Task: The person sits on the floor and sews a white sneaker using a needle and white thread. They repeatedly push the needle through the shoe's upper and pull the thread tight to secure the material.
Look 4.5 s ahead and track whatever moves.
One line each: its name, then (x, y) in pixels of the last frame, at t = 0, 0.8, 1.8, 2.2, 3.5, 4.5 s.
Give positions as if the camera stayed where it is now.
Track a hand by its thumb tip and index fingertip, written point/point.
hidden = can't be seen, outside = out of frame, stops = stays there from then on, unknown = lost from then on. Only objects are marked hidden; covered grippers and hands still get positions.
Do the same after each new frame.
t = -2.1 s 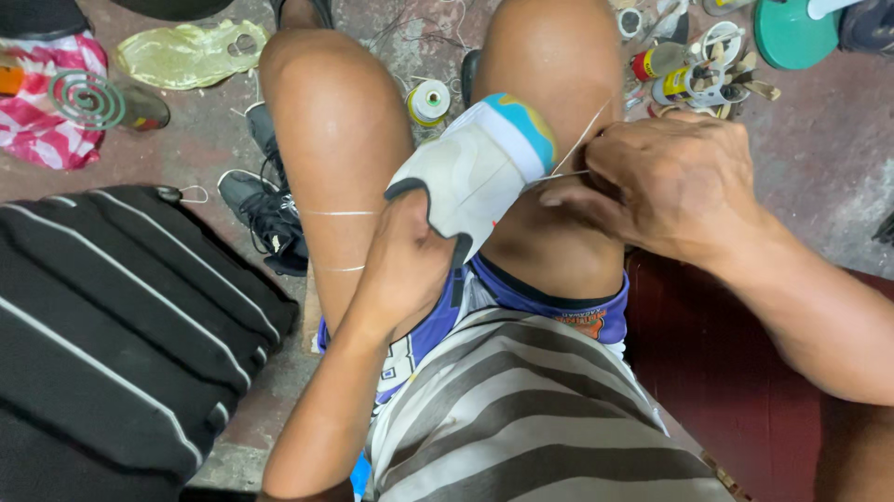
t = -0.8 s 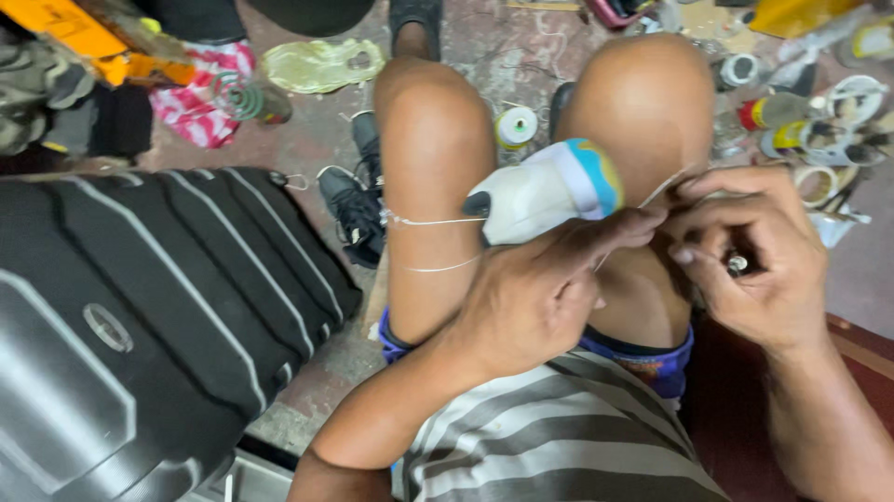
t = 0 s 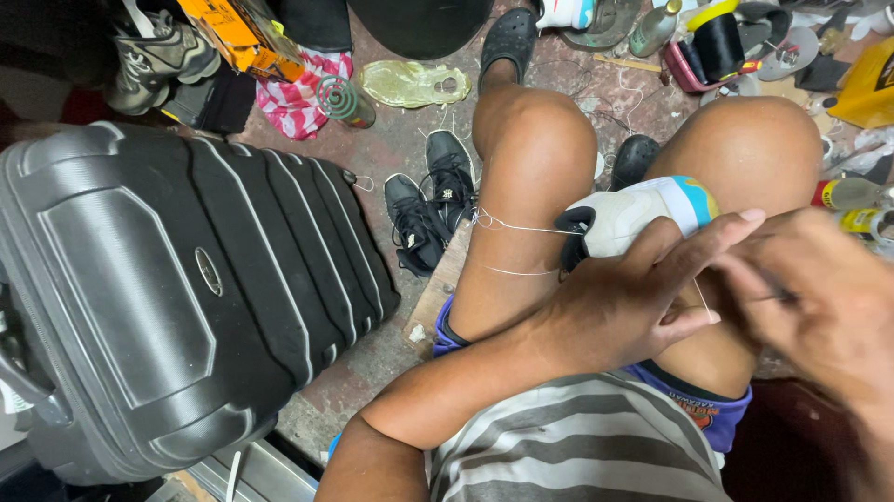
white sneaker with blue and yellow sole: (636, 216) (636, 216) (610, 219) (610, 225) (592, 227) (603, 205)
sewing awl needle with handle: (782, 294) (688, 307) (687, 260) hidden hidden (770, 256)
white sewing thread: (534, 229) (530, 230) (504, 234) (550, 250) (480, 233) (495, 213)
left hand: (701, 322)/(733, 230) (683, 315)/(696, 210) (424, 224)/(413, 206) (549, 255)/(524, 275) (551, 272)/(533, 277) (588, 217)/(587, 206)
right hand: (725, 266)/(735, 249) (720, 307)/(724, 260) (623, 264)/(666, 209) (617, 274)/(658, 219) (618, 247)/(625, 249) (747, 249)/(740, 223)

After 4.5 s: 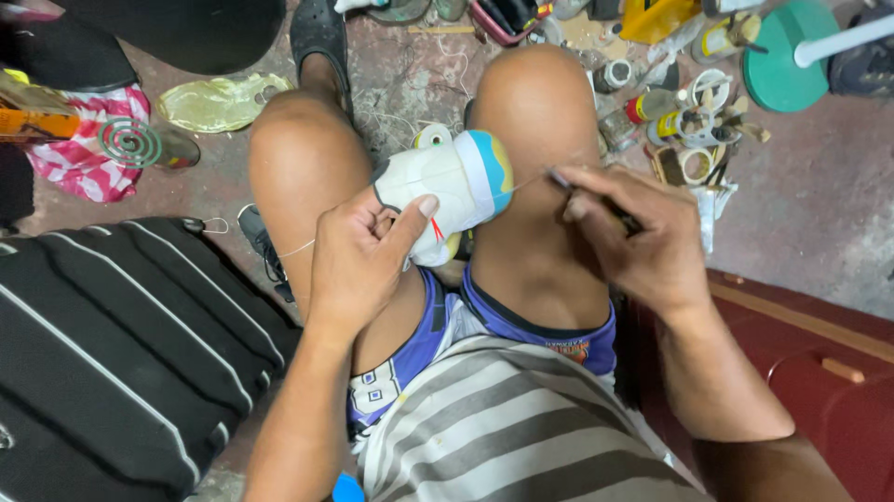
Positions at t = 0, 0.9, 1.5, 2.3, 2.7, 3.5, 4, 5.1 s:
white sneaker with blue and yellow sole: (441, 190) (442, 187) (457, 182) (474, 196) (474, 205) (482, 207) (474, 208) (436, 194)
sewing awl needle with handle: (598, 201) (506, 201) (537, 201) (578, 201) hidden hidden hidden hidden
white sewing thread: (298, 250) (298, 250) (298, 250) (397, 254) (328, 252) (344, 253) (342, 246) (364, 229)
left hand: (430, 207)/(430, 193) (439, 210)/(437, 198) (464, 219)/(426, 241) (368, 272)/(380, 271) (445, 235)/(437, 239) (459, 251)/(457, 252) (452, 249)/(444, 257) (500, 234)/(500, 211)
right hand: (579, 198)/(565, 175) (529, 220)/(502, 193) (505, 207)/(510, 197) (542, 203)/(565, 194) (530, 215)/(555, 209) (526, 218)/(550, 212) (529, 225)/(548, 213) (531, 270)/(555, 226)

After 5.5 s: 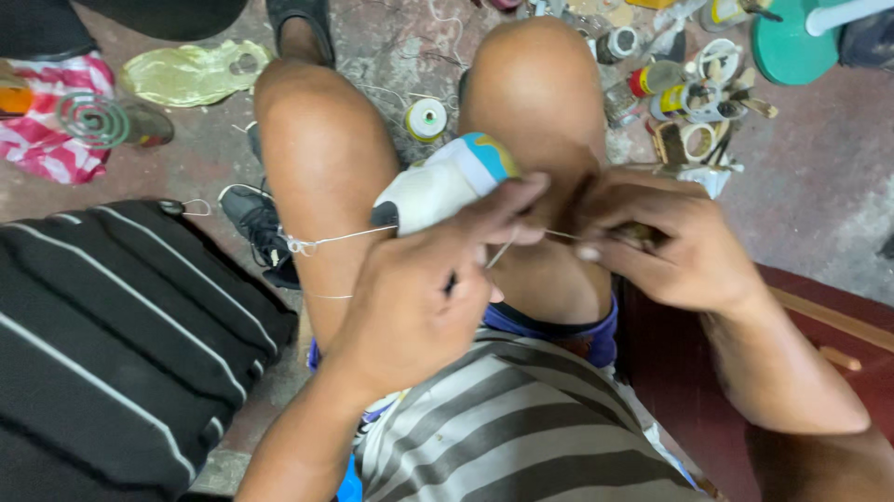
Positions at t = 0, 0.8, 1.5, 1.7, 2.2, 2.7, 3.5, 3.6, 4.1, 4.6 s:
white sneaker with blue and yellow sole: (440, 188) (440, 188) (466, 192) (457, 191) (456, 199) (456, 199) (456, 199) (456, 199) (460, 172) (458, 167)
sewing awl needle with handle: (631, 237) (596, 227) (569, 219) (559, 211) (606, 231) (593, 219) (627, 147) (631, 137) (594, 207) (568, 212)
white sewing thread: (349, 234) (356, 234) (407, 247) (368, 247) (417, 241) (534, 217) (367, 194) (361, 218) (339, 214) (339, 214)
left hand: (482, 257)/(515, 174) (552, 273)/(510, 131) (358, 265)/(329, 300) (236, 265)/(223, 299) (431, 242)/(403, 252) (408, 258)/(400, 237) (297, 272)/(293, 249) (291, 267)/(273, 245) (450, 197)/(445, 187) (449, 201)/(441, 194)

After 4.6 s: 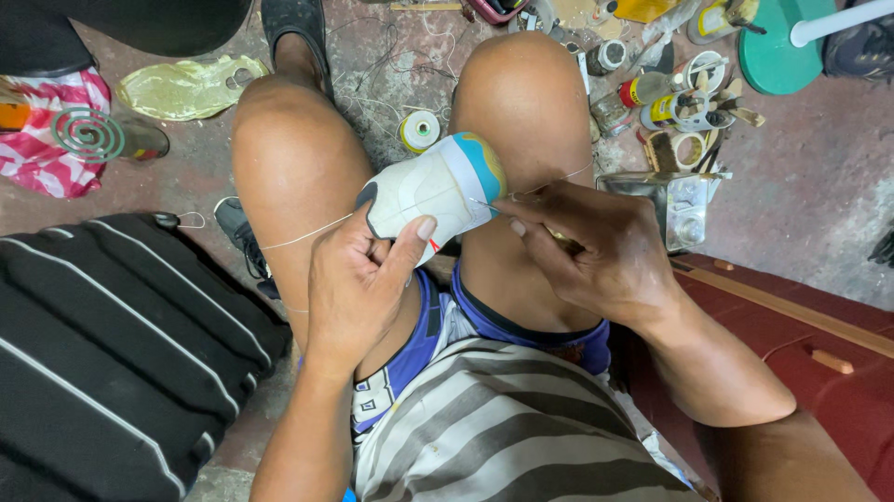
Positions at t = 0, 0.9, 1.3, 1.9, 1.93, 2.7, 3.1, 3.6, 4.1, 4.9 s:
white sneaker with blue and yellow sole: (433, 191) (436, 213) (478, 210) (472, 207) (474, 207) (491, 211) (491, 207) (481, 202) (459, 220) (459, 202)
sewing awl needle with handle: (548, 231) (586, 224) (605, 220) hidden hidden hidden hidden hidden hidden hidden
white sewing thread: (310, 234) (310, 234) (426, 280) (322, 264) (324, 263) (341, 258) (351, 247) (333, 256) (332, 269) (348, 268)
left hand: (427, 223)/(420, 214) (448, 256)/(405, 268) (412, 295)/(393, 293) (438, 243)/(436, 247) (440, 244)/(440, 247) (480, 244)/(493, 233) (481, 246)/(491, 249) (458, 250)/(470, 244) (434, 277)/(438, 267) (501, 246)/(508, 235)
right hand: (523, 223)/(502, 199) (497, 232)/(504, 222) (566, 218)/(582, 204) (542, 236)/(557, 219) (542, 237)/(555, 220) (543, 244)/(565, 228) (541, 243)/(557, 225) (556, 237)/(556, 227) (595, 218)/(679, 205) (535, 272)/(564, 226)

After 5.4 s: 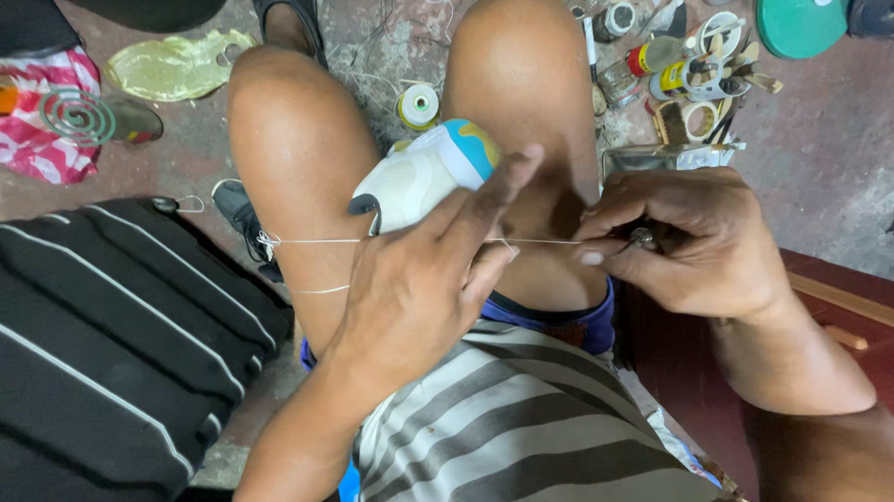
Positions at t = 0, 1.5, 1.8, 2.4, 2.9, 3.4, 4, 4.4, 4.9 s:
white sneaker with blue and yellow sole: (422, 174) (442, 182) (439, 181) (451, 178) (429, 181) (439, 180) (458, 174) (456, 164) (453, 166)
sewing awl needle with handle: (641, 240) (539, 192) (542, 186) (565, 171) (492, 216) (510, 212) (530, 208) (543, 206) (528, 202)
white sewing thread: (328, 241) (336, 252) (368, 228) (380, 225) (315, 242) (349, 224) (302, 234) stops
left hand: (508, 252)/(522, 148) (249, 271)/(239, 322) (334, 250)/(318, 236) (364, 229)/(349, 273) (414, 248)/(393, 256) (284, 248)/(269, 224) (458, 205)/(433, 201) (459, 203)/(428, 202) (463, 207)/(411, 220)
right hand: (574, 247)/(576, 224) (476, 225)/(494, 158) (483, 220)/(497, 146) (531, 208)/(544, 142) (452, 217)/(468, 215) (486, 174)/(497, 182) (689, 154)/(653, 153) (551, 220)/(534, 191) (556, 227)/(531, 194)

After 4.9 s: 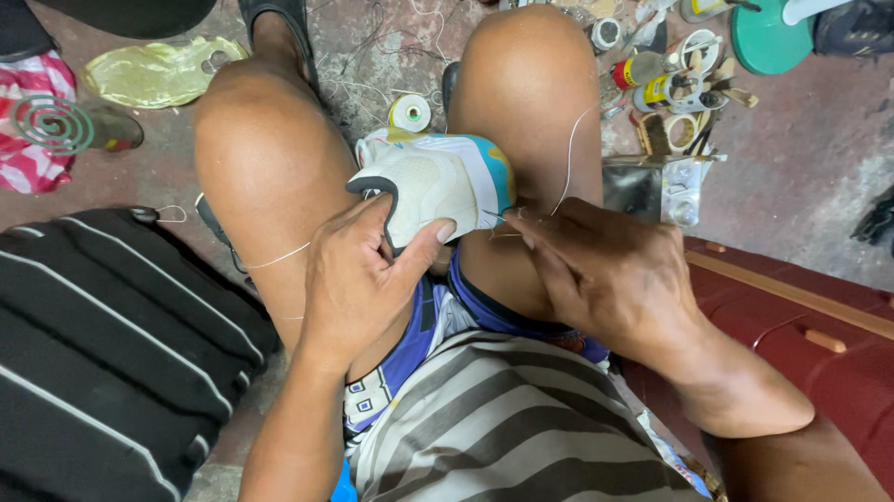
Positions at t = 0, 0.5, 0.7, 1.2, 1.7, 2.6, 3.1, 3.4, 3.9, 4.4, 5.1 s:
white sneaker with blue and yellow sole: (433, 185) (430, 184) (424, 188) (455, 190) (463, 195) (473, 191) (461, 198) (431, 196) stops
sewing awl needle with handle: (510, 220) (546, 220) (561, 220) (597, 220) hidden hidden (602, 219) (612, 218) (614, 252) (616, 281) hidden
white sewing thread: (279, 258) (279, 258) (279, 258) (403, 270) (303, 267) (309, 264) (311, 273) (517, 241) (340, 258) (330, 261) (345, 268)
left hand: (445, 228)/(392, 241) (451, 229)/(397, 250) (452, 234)/(398, 252) (349, 302)/(338, 300) (441, 236)/(437, 242) (447, 239)/(447, 240) (425, 251)/(429, 247) (370, 283)/(363, 253) (491, 239)/(493, 219) (485, 264)/(519, 192) (533, 316)/(483, 149)
right hand: (539, 244)/(513, 213) (497, 251)/(514, 230) (453, 256)/(483, 228) (561, 219)/(581, 205) (544, 235)/(561, 225) (569, 246)/(557, 226) (553, 241)/(622, 208) (569, 236)/(639, 222) (530, 278)/(548, 224) (573, 290)/(577, 278) (788, 89)/(784, 70)

